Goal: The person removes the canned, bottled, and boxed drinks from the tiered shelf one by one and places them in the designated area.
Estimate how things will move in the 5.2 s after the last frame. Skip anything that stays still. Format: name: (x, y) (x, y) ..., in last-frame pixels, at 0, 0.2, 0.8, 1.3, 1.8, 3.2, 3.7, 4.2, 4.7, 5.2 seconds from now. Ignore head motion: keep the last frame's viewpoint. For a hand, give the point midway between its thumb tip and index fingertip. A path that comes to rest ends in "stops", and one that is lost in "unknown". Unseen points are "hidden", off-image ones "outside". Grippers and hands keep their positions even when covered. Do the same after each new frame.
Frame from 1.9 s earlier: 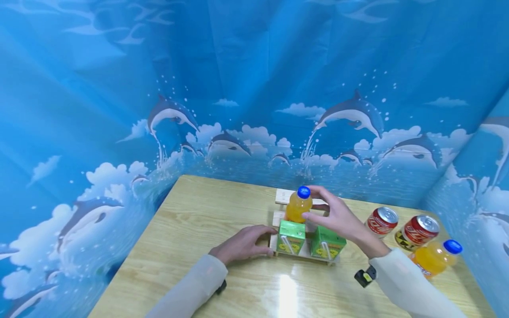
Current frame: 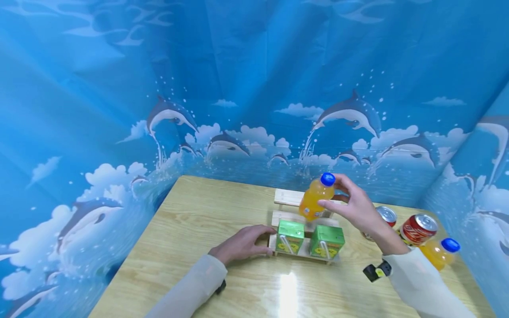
orange soda bottle with blue cap: (317, 197) (323, 197) (342, 201) (359, 208) (371, 217) (386, 240) (391, 244) (395, 246) stops
right hand: (321, 189) (327, 189) (349, 193) (367, 199) (379, 208) (392, 233) (398, 235) (403, 237) stops

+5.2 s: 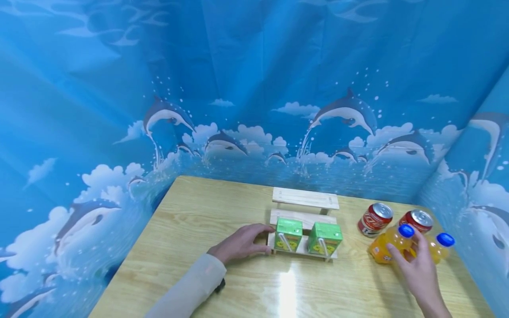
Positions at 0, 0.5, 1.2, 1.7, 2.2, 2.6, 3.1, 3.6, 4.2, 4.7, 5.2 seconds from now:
green juice carton with straw: (324, 239) (324, 239) (324, 239) (324, 239) (324, 239) (324, 239) (325, 239) (333, 237) (350, 234) (357, 235) (361, 235)
right hand: (401, 233) (404, 222) (355, 214) (330, 223) (323, 228) (321, 228) (322, 229) (334, 226) (352, 223) (360, 223) (362, 222)

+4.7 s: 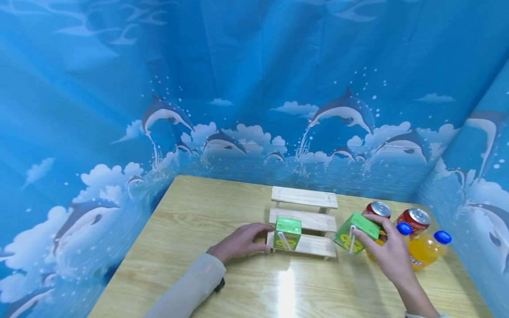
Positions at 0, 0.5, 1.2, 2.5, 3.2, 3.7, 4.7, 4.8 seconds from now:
right hand: (358, 221) (361, 221) (359, 224) (353, 223) (350, 212) (332, 209) (292, 224) (291, 225)

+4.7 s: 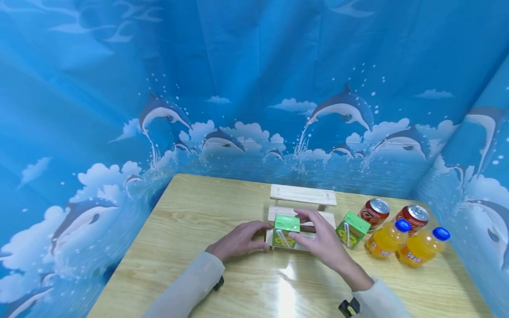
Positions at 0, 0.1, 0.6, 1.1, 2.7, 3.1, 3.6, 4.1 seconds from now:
green juice carton with straw: (285, 231) (285, 232) (285, 231) (286, 231) (340, 239) (356, 246) (368, 254) (372, 259)
right hand: (290, 222) (290, 223) (289, 226) (289, 226) (349, 231) (365, 240) (378, 250) (382, 253)

